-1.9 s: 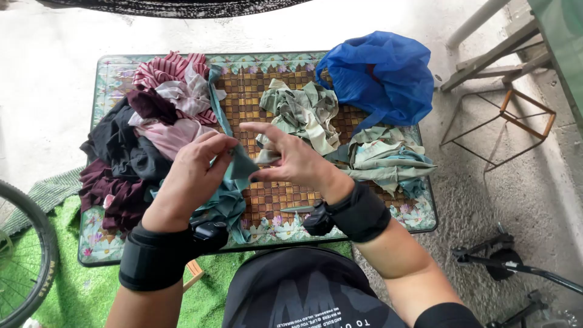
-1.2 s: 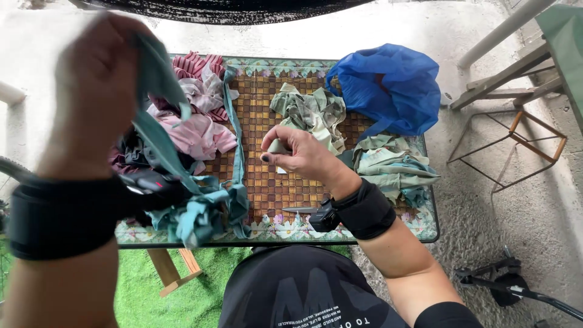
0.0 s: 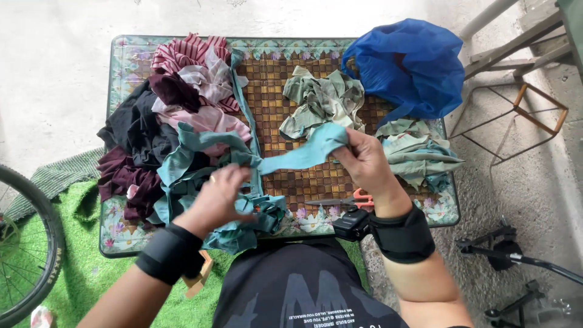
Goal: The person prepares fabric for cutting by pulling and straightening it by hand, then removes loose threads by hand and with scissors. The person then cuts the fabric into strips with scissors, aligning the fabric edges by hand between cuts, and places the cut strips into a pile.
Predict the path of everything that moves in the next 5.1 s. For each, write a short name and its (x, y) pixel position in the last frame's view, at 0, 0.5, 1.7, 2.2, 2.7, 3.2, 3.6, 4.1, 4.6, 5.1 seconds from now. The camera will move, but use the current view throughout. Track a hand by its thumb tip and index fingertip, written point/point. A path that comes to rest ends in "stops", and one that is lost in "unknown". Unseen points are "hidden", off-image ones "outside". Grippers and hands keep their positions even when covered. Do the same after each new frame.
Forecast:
long teal fabric strip: (260, 164) (259, 160) (281, 159) (276, 157) (212, 132) (220, 140) (229, 155) (230, 143) (253, 128) (203, 143)
gray-green fabric strip: (414, 161) (405, 155) (411, 157) (434, 161) (401, 171) (379, 170) (364, 174) (393, 160) (389, 161) (413, 159)
left hand: (253, 220)/(251, 168) (231, 197)/(243, 181) (63, 119)/(75, 118) (259, 152)/(250, 135) (150, 116)/(155, 115) (199, 159)/(187, 139) (249, 181)/(257, 164) (188, 160)/(186, 147) (127, 143)/(136, 144) (85, 155)/(86, 136)
right hand: (333, 147)/(324, 149) (339, 157)/(332, 153) (473, 115)/(454, 123) (341, 157)/(337, 157) (295, 173)/(292, 162) (276, 184)/(276, 180) (256, 167)/(266, 174) (298, 120)/(299, 135) (452, 79)/(438, 87) (335, 96)/(327, 104)

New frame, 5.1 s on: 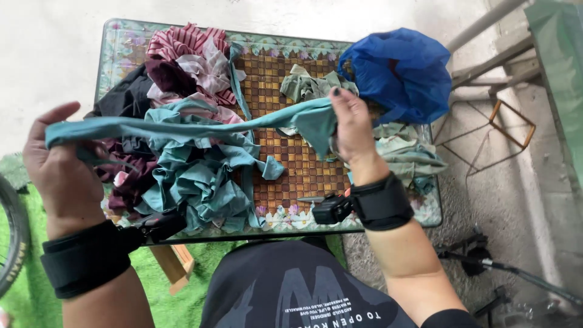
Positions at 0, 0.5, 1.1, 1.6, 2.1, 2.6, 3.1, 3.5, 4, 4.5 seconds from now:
long teal fabric strip: (200, 130) (231, 134) (235, 143) (230, 140) (237, 135) (247, 151) (228, 126) (234, 130) stops
gray-green fabric strip: (405, 161) (388, 172) (379, 169) (373, 175) (378, 176) (383, 173) (386, 169) (393, 175) (393, 181) (389, 177)
left hand: (74, 132)/(78, 113) (199, 190)/(200, 172) (221, 192)/(219, 179) (229, 161)/(227, 161) (255, 164)/(250, 163) (242, 148)/(242, 147) (266, 146)/(274, 129) (288, 159)/(290, 153) (288, 163)/(282, 170) (278, 145)/(289, 129)
right hand: (335, 95)/(327, 103) (286, 155)/(279, 147) (271, 169)/(266, 161) (257, 175)/(258, 169) (264, 170)/(263, 163) (272, 162)/(276, 155) (317, 147)/(327, 133) (326, 155)/(337, 141) (303, 156)/(300, 147) (300, 149)/(295, 143)

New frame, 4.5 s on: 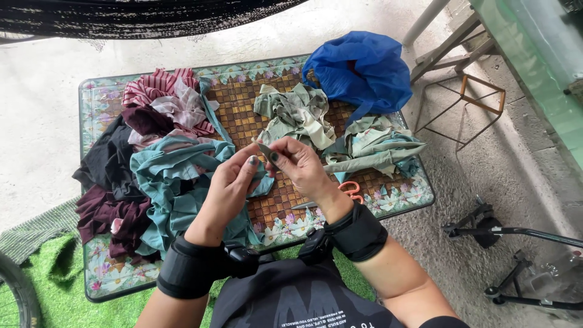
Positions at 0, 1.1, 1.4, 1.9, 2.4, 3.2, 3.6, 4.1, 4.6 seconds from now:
left hand: (253, 160)/(259, 143) (259, 174)/(269, 156) (255, 166)/(251, 168) (258, 161)/(263, 163) (260, 167)/(269, 167) (267, 177)/(262, 174) (259, 170)/(257, 166) (262, 169)/(262, 166) (261, 173)/(264, 174)
right hand: (274, 158)/(268, 154) (271, 151)/(268, 152) (272, 161)/(270, 157) (269, 177)/(266, 172) (280, 169)/(278, 165) (273, 173)/(272, 169) (269, 175)/(269, 165) (274, 169)/(273, 164) (270, 180)/(272, 168)

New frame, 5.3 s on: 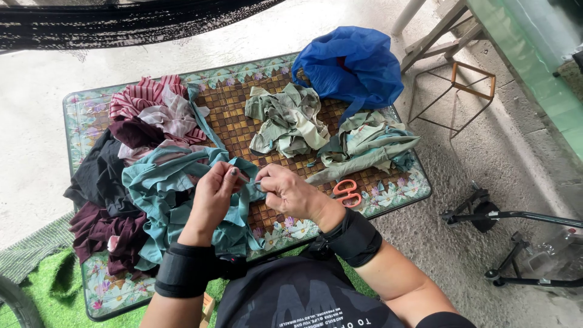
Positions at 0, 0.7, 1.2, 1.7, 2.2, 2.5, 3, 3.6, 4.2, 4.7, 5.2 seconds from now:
long teal fabric strip: (200, 168) (204, 170) (204, 167) (200, 165) (209, 166) (222, 169) (241, 166) (248, 163) (245, 167) (233, 174) (216, 161)
gray-green fabric strip: (352, 165) (350, 165) (352, 162) (348, 162) (349, 157) (369, 155) (377, 152) (385, 152) (381, 157) (356, 166) (348, 170)
left hand: (236, 171)/(238, 177) (249, 182)/(252, 187) (254, 174)/(260, 175) (244, 166)/(241, 168) (269, 183)/(270, 194) (290, 184)/(291, 194) (300, 179)/(301, 184) (305, 173)/(309, 175) (302, 184)/(297, 187) (268, 198)/(268, 194) (250, 160)/(248, 165)
right hand: (269, 196)/(271, 195) (269, 189)/(266, 184) (261, 191)/(262, 184) (262, 196)/(266, 193) (279, 184)/(283, 190) (297, 168)/(306, 177) (314, 181)/(314, 172) (322, 178)/(319, 173) (326, 182)/(329, 180) (346, 206)/(343, 196) (333, 203)/(330, 198)

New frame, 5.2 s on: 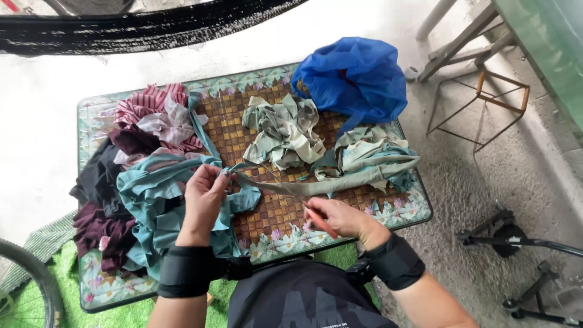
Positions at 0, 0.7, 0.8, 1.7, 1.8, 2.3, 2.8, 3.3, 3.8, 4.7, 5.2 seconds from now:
orange-handled scissors: (306, 209) (279, 191) (280, 191) (275, 193) (274, 193) (260, 170) (290, 170) (278, 188) (281, 185) (316, 215) (309, 217)
long teal fabric strip: (191, 171) (194, 172) (195, 172) (191, 173) (191, 173) (189, 178) (187, 178) (193, 175) (198, 173) (205, 175) (313, 165)
gray-green fabric strip: (328, 186) (338, 181) (339, 181) (336, 180) (335, 181) (337, 181) (343, 181) (337, 181) (341, 180) (335, 178) (355, 172)
left hand: (226, 171)/(224, 176) (251, 174)/(248, 177) (251, 173)/(249, 177) (247, 176)/(246, 178) (246, 176)/(246, 179) (249, 175)/(252, 170) (251, 179)/(253, 182) (255, 169)/(253, 167) (257, 168)/(255, 165) (248, 184)/(254, 181) (257, 202)/(256, 188)
right hand: (308, 220)/(309, 214) (288, 207)/(289, 199) (288, 209)/(289, 200) (282, 211)/(287, 206) (282, 207)/(286, 206) (253, 190)/(257, 182) (280, 176)/(284, 178) (283, 209)/(281, 208) (289, 203)/(284, 207) (323, 215)/(326, 209) (402, 129)/(394, 146)

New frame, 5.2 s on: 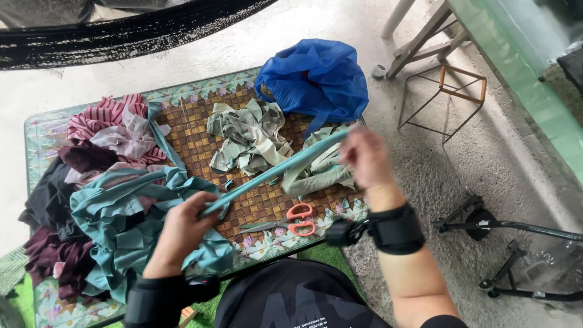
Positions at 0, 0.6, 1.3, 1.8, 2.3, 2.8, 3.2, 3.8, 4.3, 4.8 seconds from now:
long teal fabric strip: (271, 174) (261, 196) (283, 187) (329, 174) (341, 185) (325, 174) (317, 167) (318, 157) (332, 175) (338, 180)
gray-green fabric strip: (314, 178) (325, 157) stops
gray-green fabric strip: hidden hidden hidden hidden hidden hidden (222, 147) (217, 95) (211, 107) (149, 160)
left hand: (219, 216)/(217, 201) (153, 238)/(150, 226) (206, 230)/(203, 232) (206, 235)/(201, 238) (188, 222)/(185, 225) (173, 199)/(171, 203) (221, 152)/(223, 144) (214, 91)/(211, 88) (183, 60)/(166, 60) (94, 78)/(81, 77)
right hand: (352, 133)/(348, 150) (375, 136)/(385, 126) (351, 128)/(350, 125) (351, 149)/(355, 142) (316, 218)/(321, 213) (273, 219)/(287, 214) (287, 190)/(283, 185) (292, 179)/(286, 178) (232, 170)/(247, 126) (209, 191)/(205, 152)

